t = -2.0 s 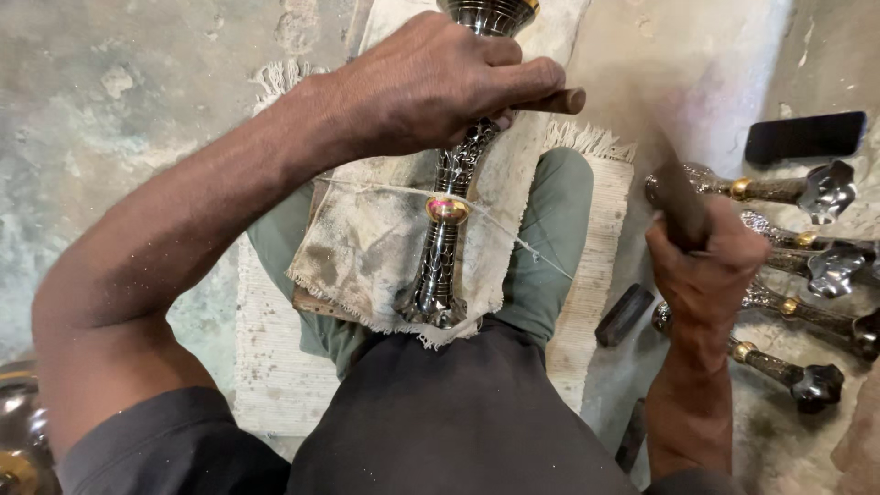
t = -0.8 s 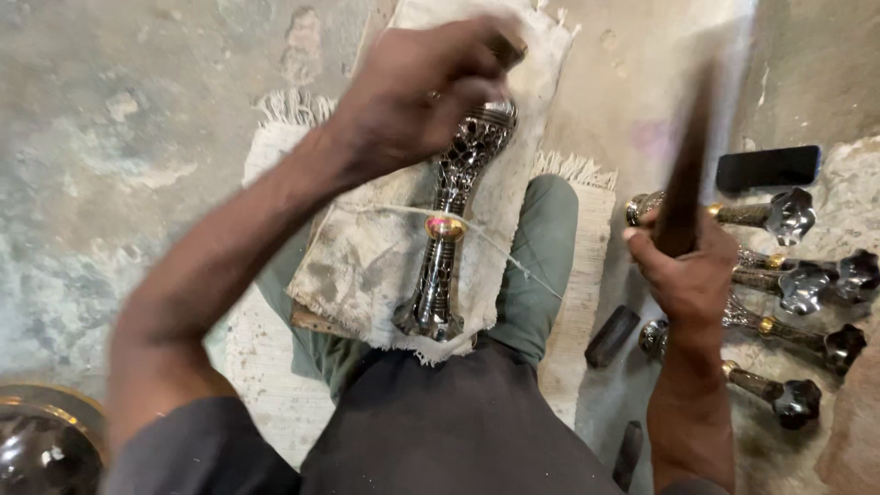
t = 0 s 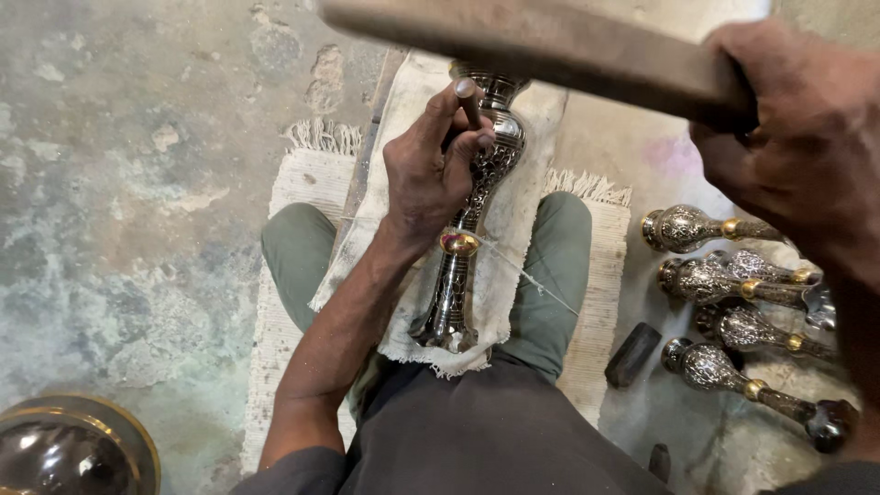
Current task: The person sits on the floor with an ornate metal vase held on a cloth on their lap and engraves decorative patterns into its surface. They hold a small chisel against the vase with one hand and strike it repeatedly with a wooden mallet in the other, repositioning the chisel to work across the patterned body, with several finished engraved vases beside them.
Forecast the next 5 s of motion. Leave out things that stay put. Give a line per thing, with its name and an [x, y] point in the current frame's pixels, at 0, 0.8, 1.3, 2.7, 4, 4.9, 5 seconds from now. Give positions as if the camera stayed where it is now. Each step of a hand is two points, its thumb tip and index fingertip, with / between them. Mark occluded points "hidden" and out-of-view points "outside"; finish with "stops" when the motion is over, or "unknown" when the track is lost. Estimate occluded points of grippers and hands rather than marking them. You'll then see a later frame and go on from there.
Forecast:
small metal chisel: [472, 110] [473, 110] [483, 116] [483, 169] hidden hidden [436, 169]
wooden mallet stick: [577, 52] [526, 30] [540, 80] [559, 217] [541, 206] [579, 228] [607, 240]
left hand: [482, 123]/[473, 80] [481, 123]/[473, 81] [489, 122]/[471, 68] [490, 176]/[475, 135] [492, 193]/[492, 188] [482, 193]/[482, 180] [460, 180]/[450, 161]
right hand: [695, 106]/[719, 76] [681, 109]/[679, 60] [680, 100]/[672, 53] [698, 198]/[716, 168] [667, 201]/[705, 210] [669, 237]/[712, 229] [665, 236]/[712, 218]

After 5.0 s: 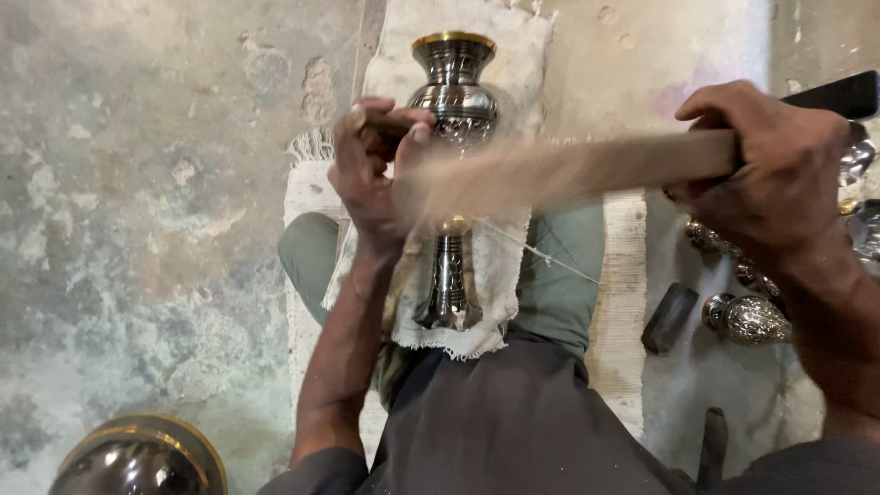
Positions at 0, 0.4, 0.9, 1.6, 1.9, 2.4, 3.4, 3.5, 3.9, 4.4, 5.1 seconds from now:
small metal chisel: [392, 124] [425, 123] hidden hidden hidden hidden [414, 130] [425, 129] [443, 123] stops
wooden mallet stick: [584, 169] [555, 78] [486, 134] [472, 120] [450, 108] [465, 107] [520, 116] [524, 103] [509, 69] [470, 104] [477, 84]
left hand: [421, 132]/[404, 113] [443, 132]/[437, 108] [429, 142]/[427, 127] [422, 138]/[420, 113] [423, 138]/[423, 123] [428, 137]/[421, 106] [438, 133]/[430, 116] [447, 134]/[438, 110] [452, 132]/[446, 99] [449, 137]/[440, 123] [451, 136]/[446, 125]
right hand: [646, 151]/[693, 120] [620, 153]/[652, 130] [607, 142]/[628, 123] [605, 132]/[599, 85] [592, 118]/[583, 60] [587, 111]/[575, 46] [632, 149]/[645, 102] [643, 137]/[645, 93] [613, 130]/[624, 73] [619, 122]/[605, 71] [611, 132]/[586, 75]

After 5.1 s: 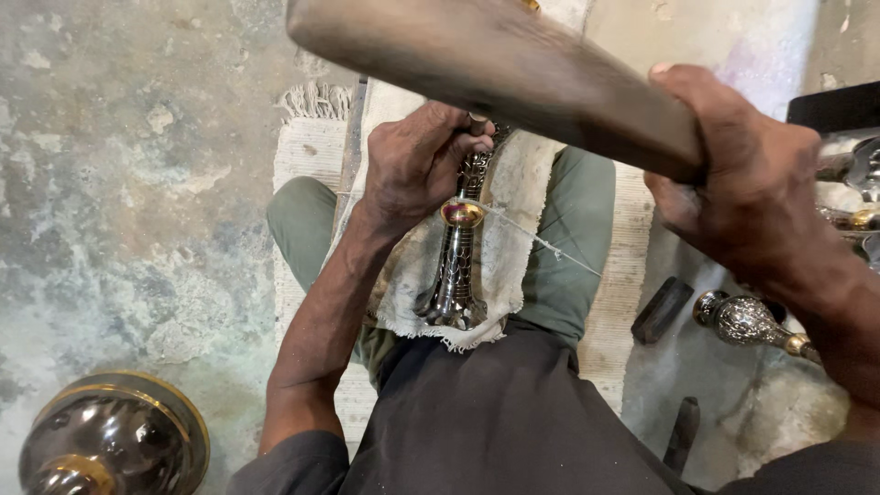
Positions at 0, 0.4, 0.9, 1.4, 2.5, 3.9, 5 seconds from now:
small metal chisel: [477, 125] [480, 124] hidden hidden [508, 117] stops
wooden mallet stick: [523, 76] [529, 81] [529, 113] [545, 132] [622, 103] [594, 109] [576, 108]
left hand: [485, 135]/[481, 122] [479, 135]/[474, 120] [474, 135]/[479, 118] [467, 133]/[473, 126] [498, 135]/[506, 87] [494, 133]/[506, 94] [486, 135]/[504, 95]
right hand: [671, 151]/[658, 83] [665, 135]/[663, 83] [661, 165]/[666, 96] [683, 168]/[677, 104] [674, 188]/[709, 125] [659, 185]/[688, 123] [656, 189]/[674, 149]

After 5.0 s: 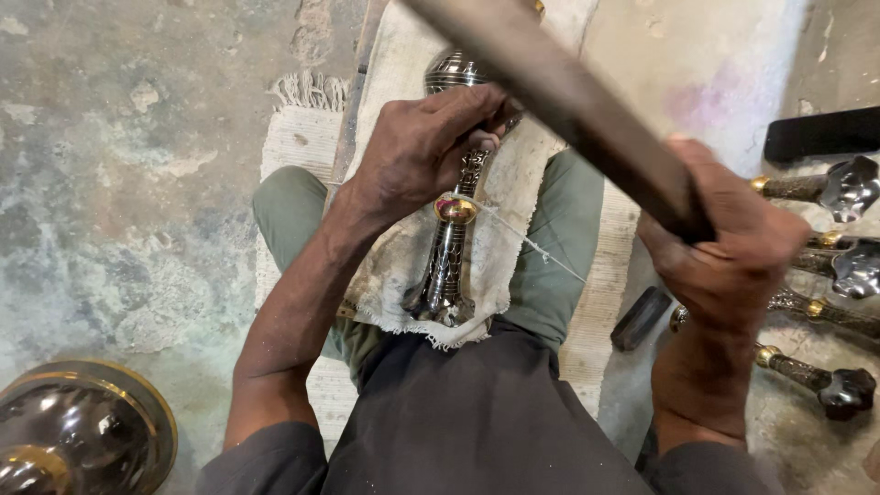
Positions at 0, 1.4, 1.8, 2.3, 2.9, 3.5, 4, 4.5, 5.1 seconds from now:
small metal chisel: [506, 115] [494, 116] [480, 100] [437, 72] [437, 117] [464, 123] [474, 109] [475, 108] [467, 118]
wooden mallet stick: [577, 107] [568, 100] [598, 114] [693, 128] [728, 132] [669, 81] [617, 102] [621, 87] [536, 93]
left hand: [486, 128]/[508, 88] [473, 128]/[500, 90] [462, 114]/[492, 83] [452, 83]/[450, 52] [451, 141]/[446, 91] [462, 149]/[471, 107] [472, 142]/[477, 95] [472, 141]/[476, 93] [466, 137]/[474, 80]
right hand: [651, 192]/[672, 153] [635, 194]/[679, 141] [657, 217]/[700, 162] [679, 255]/[733, 227] [615, 258]/[641, 224] [636, 192]/[684, 151] [645, 163]/[669, 132] [647, 147]/[671, 118] [656, 144]/[670, 114]

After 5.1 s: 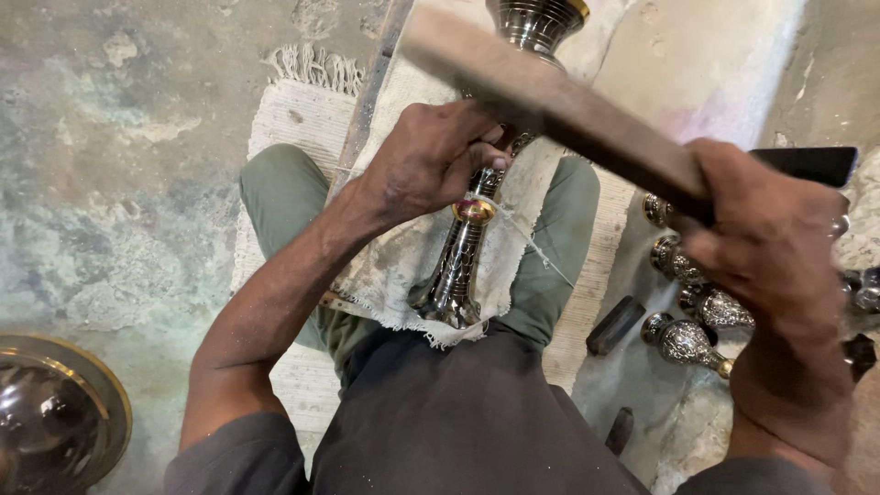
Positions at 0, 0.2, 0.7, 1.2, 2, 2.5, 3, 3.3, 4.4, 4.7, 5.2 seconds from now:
small metal chisel: [507, 136] [509, 137] [529, 148] [529, 141] [528, 142] [527, 140] [522, 141] [514, 141] [580, 153] [581, 179] [581, 183]
wooden mallet stick: [571, 117] [582, 124] [791, 127] [778, 117] [612, 135] [647, 125] [673, 121] [619, 138] [760, 234] [693, 236] [640, 235]
left hand: [502, 153]/[521, 101] [499, 154]/[504, 123] [508, 165]/[540, 121] [511, 168]/[538, 117] [497, 152]/[538, 116] [502, 154]/[541, 118] [505, 170]/[527, 129] [501, 167]/[515, 134] [566, 159]/[600, 147] [562, 178]/[599, 169] [558, 180]/[593, 174]
right hand: [678, 178]/[696, 153] [697, 200]/[704, 174] [686, 212]/[724, 200] [674, 188]/[706, 184] [670, 196]/[699, 188] [672, 189]/[698, 184] [692, 199]/[722, 190] [720, 207]/[740, 189] [614, 278]/[640, 269] [609, 281]/[633, 272] [614, 275]/[625, 279]

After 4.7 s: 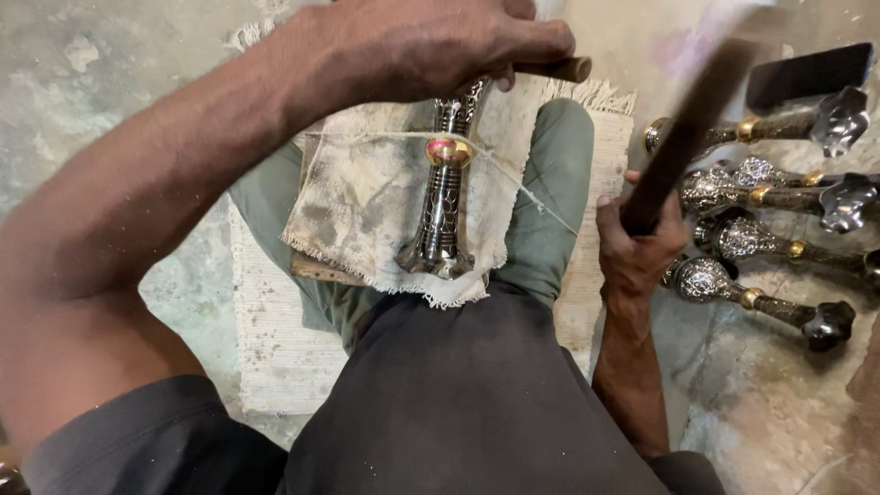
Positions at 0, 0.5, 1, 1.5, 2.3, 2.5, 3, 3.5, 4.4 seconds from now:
small metal chisel: [547, 67] [548, 71] [550, 68] [554, 71] [549, 75] [547, 74] [532, 82] [480, 28] [476, 52]
wooden mallet stick: [687, 131] [629, 138] [646, 134] [729, 177] [704, 172] [610, 151] [660, 177] [614, 129] [768, 166]
left hand: [527, 69]/[565, 51] [523, 73]/[559, 58] [526, 72]/[555, 52] [525, 53]/[559, 51] [525, 58]/[558, 58] [526, 63]/[564, 58] [496, 62]/[541, 55] [454, 43]/[480, 32] [454, 58]/[490, 50]
right hand: [604, 197]/[628, 183] [607, 188]/[619, 190] [601, 194]/[612, 207] [598, 198]/[610, 200] [590, 199]/[601, 203] [588, 195]/[599, 202] [594, 196]/[614, 200] [520, 222]/[531, 217] [691, 151]/[702, 144]

